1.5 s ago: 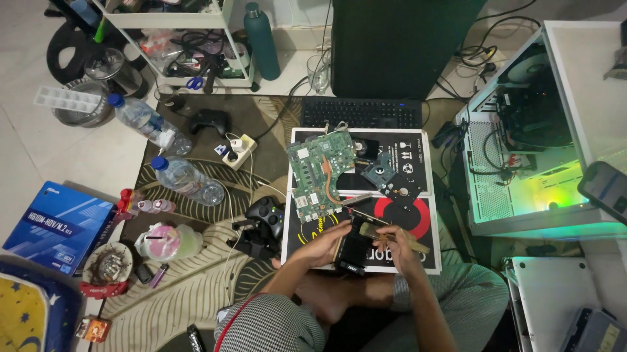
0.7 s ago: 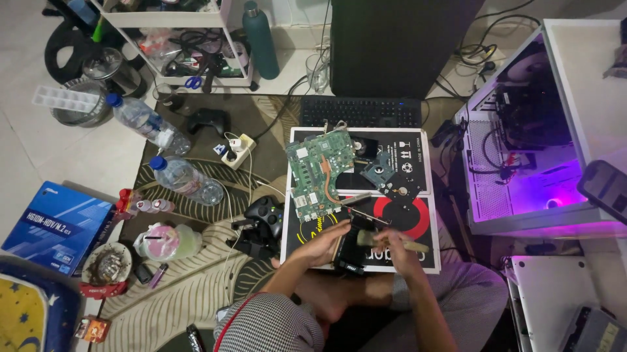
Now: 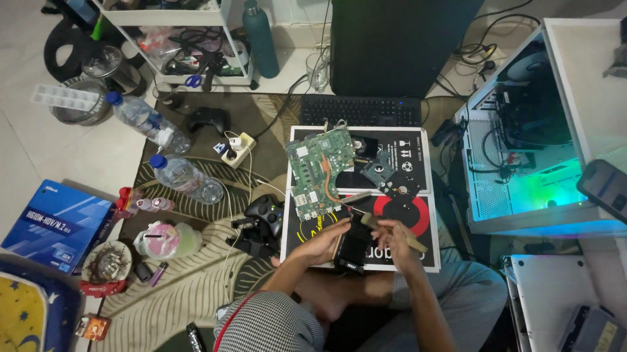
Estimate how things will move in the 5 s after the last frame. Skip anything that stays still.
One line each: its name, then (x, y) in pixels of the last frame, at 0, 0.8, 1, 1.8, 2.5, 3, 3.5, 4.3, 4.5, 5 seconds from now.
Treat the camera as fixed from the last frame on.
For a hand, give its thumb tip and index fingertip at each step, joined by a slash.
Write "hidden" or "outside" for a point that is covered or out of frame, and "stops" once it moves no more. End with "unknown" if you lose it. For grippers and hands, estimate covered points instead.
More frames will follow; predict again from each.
wooden-handled paintbrush: (391, 234) (389, 240) (387, 244) (385, 245) (388, 238) (386, 246) (389, 240) (389, 237) (386, 244) (387, 238)
right hand: (397, 224)/(378, 222) (395, 230)/(376, 230) (393, 232)/(372, 239) (385, 235)/(370, 242) (396, 229)/(376, 229) (386, 235)/(371, 242) (393, 228)/(376, 231) (393, 226)/(375, 228) (388, 233)/(371, 240) (393, 228)/(375, 230)

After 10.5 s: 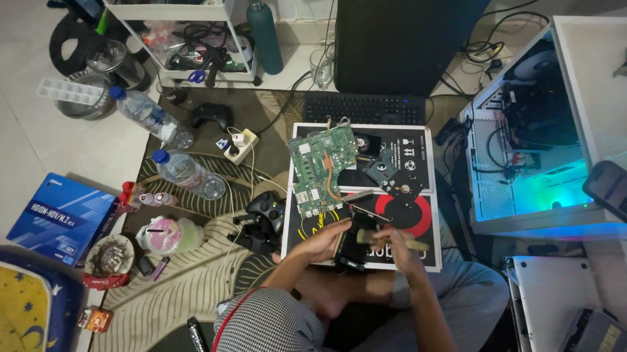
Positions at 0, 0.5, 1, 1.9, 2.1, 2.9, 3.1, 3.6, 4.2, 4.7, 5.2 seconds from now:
right hand: (393, 230)/(374, 235) (395, 229)/(376, 231) (398, 224)/(382, 220) (398, 224)/(379, 223) (394, 229)/(375, 236) (394, 226)/(378, 225) (393, 226)/(376, 227) (396, 228)/(375, 236) (394, 230)/(373, 236) (395, 228)/(373, 230) (397, 224)/(376, 222)

